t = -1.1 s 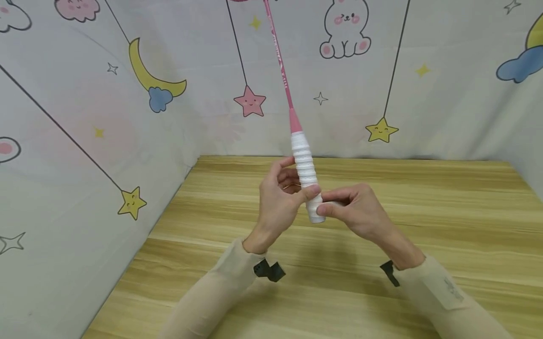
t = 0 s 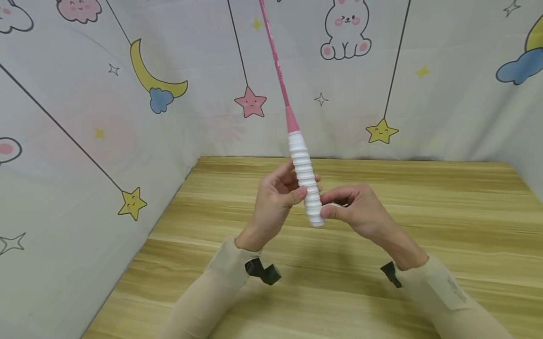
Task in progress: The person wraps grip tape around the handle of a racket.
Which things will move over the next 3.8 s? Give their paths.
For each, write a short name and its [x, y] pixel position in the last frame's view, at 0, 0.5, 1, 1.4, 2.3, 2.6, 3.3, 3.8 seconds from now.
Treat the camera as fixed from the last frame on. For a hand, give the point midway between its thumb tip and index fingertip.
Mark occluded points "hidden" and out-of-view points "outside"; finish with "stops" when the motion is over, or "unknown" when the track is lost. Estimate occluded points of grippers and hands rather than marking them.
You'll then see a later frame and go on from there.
pink badminton racket: [282, 82] [278, 83] [276, 83] [266, 85] [271, 82] [278, 79] [283, 78] [273, 82]

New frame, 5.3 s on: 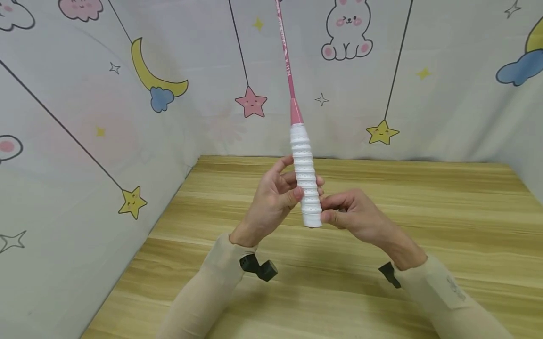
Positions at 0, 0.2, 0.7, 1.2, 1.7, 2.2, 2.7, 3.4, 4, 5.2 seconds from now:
pink badminton racket: [289, 74] [290, 74] [292, 74] [283, 75] [274, 79] [275, 78] [274, 76] [274, 78] [263, 86] [243, 95]
white grip tape: [305, 175] [306, 175] [304, 174] [304, 174] [299, 173] [300, 173] [301, 172] [303, 169] [301, 171] [300, 164]
right hand: [310, 214] [310, 217] [308, 214] [307, 211] [314, 213] [315, 212] [313, 211] [315, 206] [316, 206] [322, 190]

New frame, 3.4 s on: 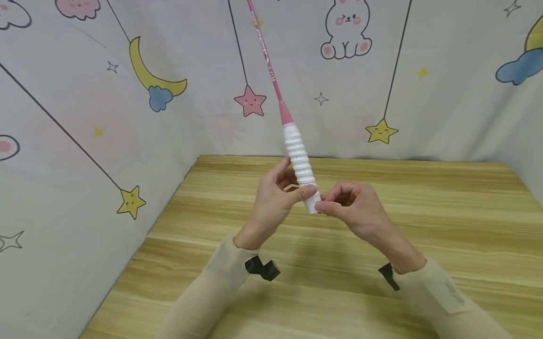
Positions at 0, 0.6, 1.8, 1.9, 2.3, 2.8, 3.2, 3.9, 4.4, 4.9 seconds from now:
pink badminton racket: [273, 77] [261, 85] [242, 94] [238, 99] [230, 116] [243, 140] [258, 168] [274, 179] [284, 184] [285, 186]
white grip tape: [302, 169] [300, 170] [299, 164] [298, 163] [305, 162] [333, 171] [343, 179] [349, 182] [354, 187] [355, 188]
left hand: [305, 171] [302, 174] [303, 168] [303, 167] [311, 165] [287, 155] [297, 171] [307, 179] [314, 182] [315, 184]
right hand: [315, 206] [315, 205] [321, 189] [322, 188] [328, 180] [359, 177] [369, 178] [369, 177] [371, 182] [372, 184]

